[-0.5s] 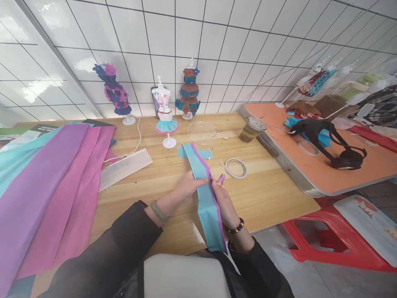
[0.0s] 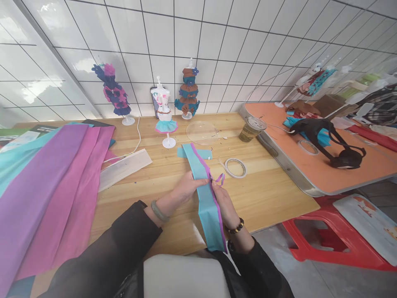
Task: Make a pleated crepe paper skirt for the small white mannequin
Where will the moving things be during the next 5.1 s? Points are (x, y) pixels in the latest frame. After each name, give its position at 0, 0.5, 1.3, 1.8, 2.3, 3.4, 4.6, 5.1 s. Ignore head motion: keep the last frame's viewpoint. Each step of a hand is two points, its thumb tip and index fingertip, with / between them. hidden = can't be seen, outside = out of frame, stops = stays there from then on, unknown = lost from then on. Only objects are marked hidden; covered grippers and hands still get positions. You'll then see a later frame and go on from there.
right hand: (213, 179)/(200, 179) (212, 180)/(200, 186) (209, 184)/(206, 199) (211, 181)/(199, 186) (212, 180)/(201, 178) (212, 181)/(201, 184) (212, 180)/(201, 183) (211, 181)/(201, 187)

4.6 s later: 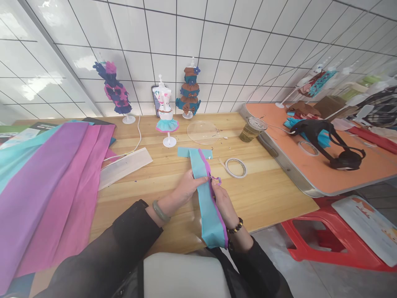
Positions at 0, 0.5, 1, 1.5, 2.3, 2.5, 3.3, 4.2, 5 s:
right hand: (212, 179)/(201, 182) (212, 180)/(201, 186) (212, 180)/(206, 193) (210, 183)/(207, 197) (211, 179)/(198, 181) (211, 179)/(198, 181) (211, 179)/(198, 181) (211, 179)/(200, 188) (210, 180)/(198, 183)

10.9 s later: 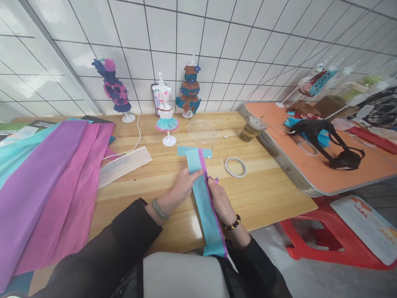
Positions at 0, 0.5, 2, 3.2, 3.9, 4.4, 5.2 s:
right hand: (209, 179)/(199, 186) (210, 177)/(200, 184) (210, 177)/(202, 188) (211, 177)/(205, 188) (209, 177)/(205, 190) (208, 177)/(207, 191) (209, 176)/(212, 191)

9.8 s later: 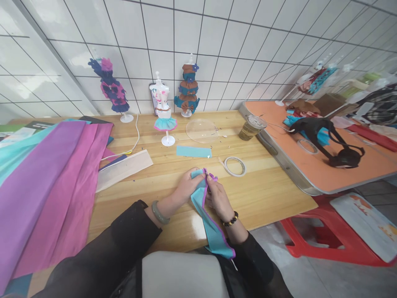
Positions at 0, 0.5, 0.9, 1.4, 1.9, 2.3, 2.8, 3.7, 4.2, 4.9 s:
long turquoise paper strip with purple edging: (203, 214) (203, 214) (206, 208) (187, 196) (177, 197) stops
black and yellow thread snips: (207, 177) (207, 176) (213, 174) (219, 172) (233, 181) stops
thin curly purple paper offcut: (213, 177) (213, 176) (221, 173) (230, 169) (224, 164) (250, 140) (243, 144) (234, 148) stops
left hand: (207, 175)/(203, 177) (207, 177)/(204, 178) (196, 160)/(196, 160) (171, 135)/(173, 140) (154, 126)/(158, 130) (160, 129)/(163, 134) (157, 128)/(161, 134) (160, 130)/(162, 136) (166, 133)/(166, 138) (167, 132)/(170, 137)

